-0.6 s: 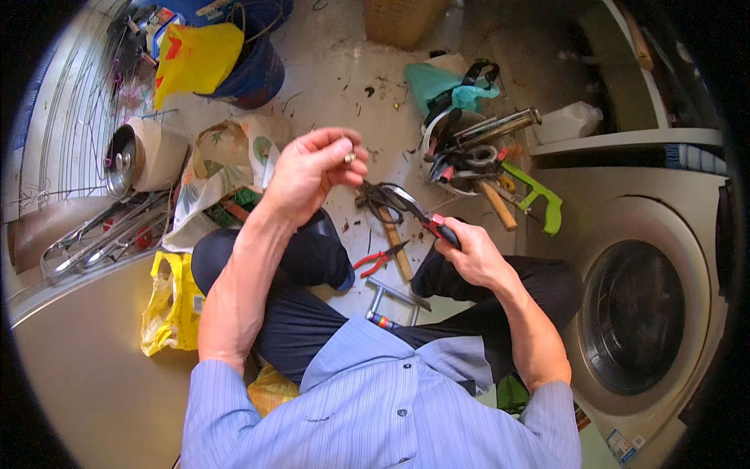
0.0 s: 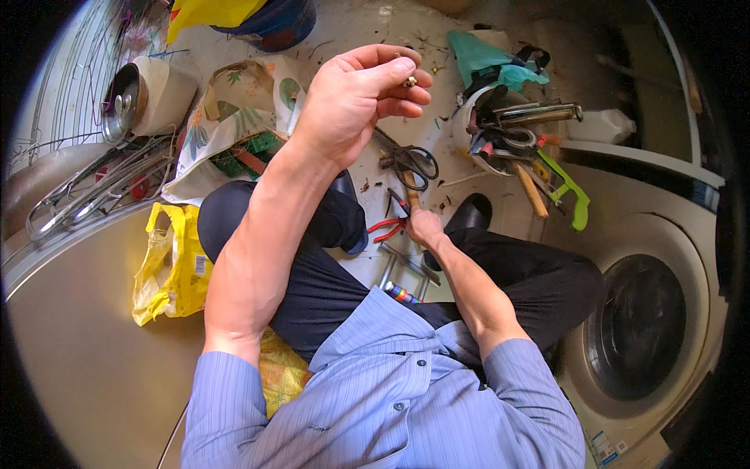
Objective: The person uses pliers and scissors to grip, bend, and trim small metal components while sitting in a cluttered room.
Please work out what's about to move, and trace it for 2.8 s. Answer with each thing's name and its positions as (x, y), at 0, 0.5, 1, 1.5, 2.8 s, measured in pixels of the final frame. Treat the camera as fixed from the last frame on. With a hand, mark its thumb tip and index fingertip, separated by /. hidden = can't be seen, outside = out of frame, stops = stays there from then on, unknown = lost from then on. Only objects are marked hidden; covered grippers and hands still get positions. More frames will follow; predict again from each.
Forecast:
small brass metal component: (409, 81) (428, 107) (461, 134) (471, 135) (465, 136)
left hand: (407, 61)/(421, 59) (423, 90)/(436, 87) (449, 115)/(460, 115) (447, 116)/(465, 116) (451, 127)/(466, 124)
right hand: (410, 219)/(415, 213) (421, 185)/(424, 175) (469, 149)/(478, 137) (484, 149)/(486, 136) (489, 147)/(475, 143)

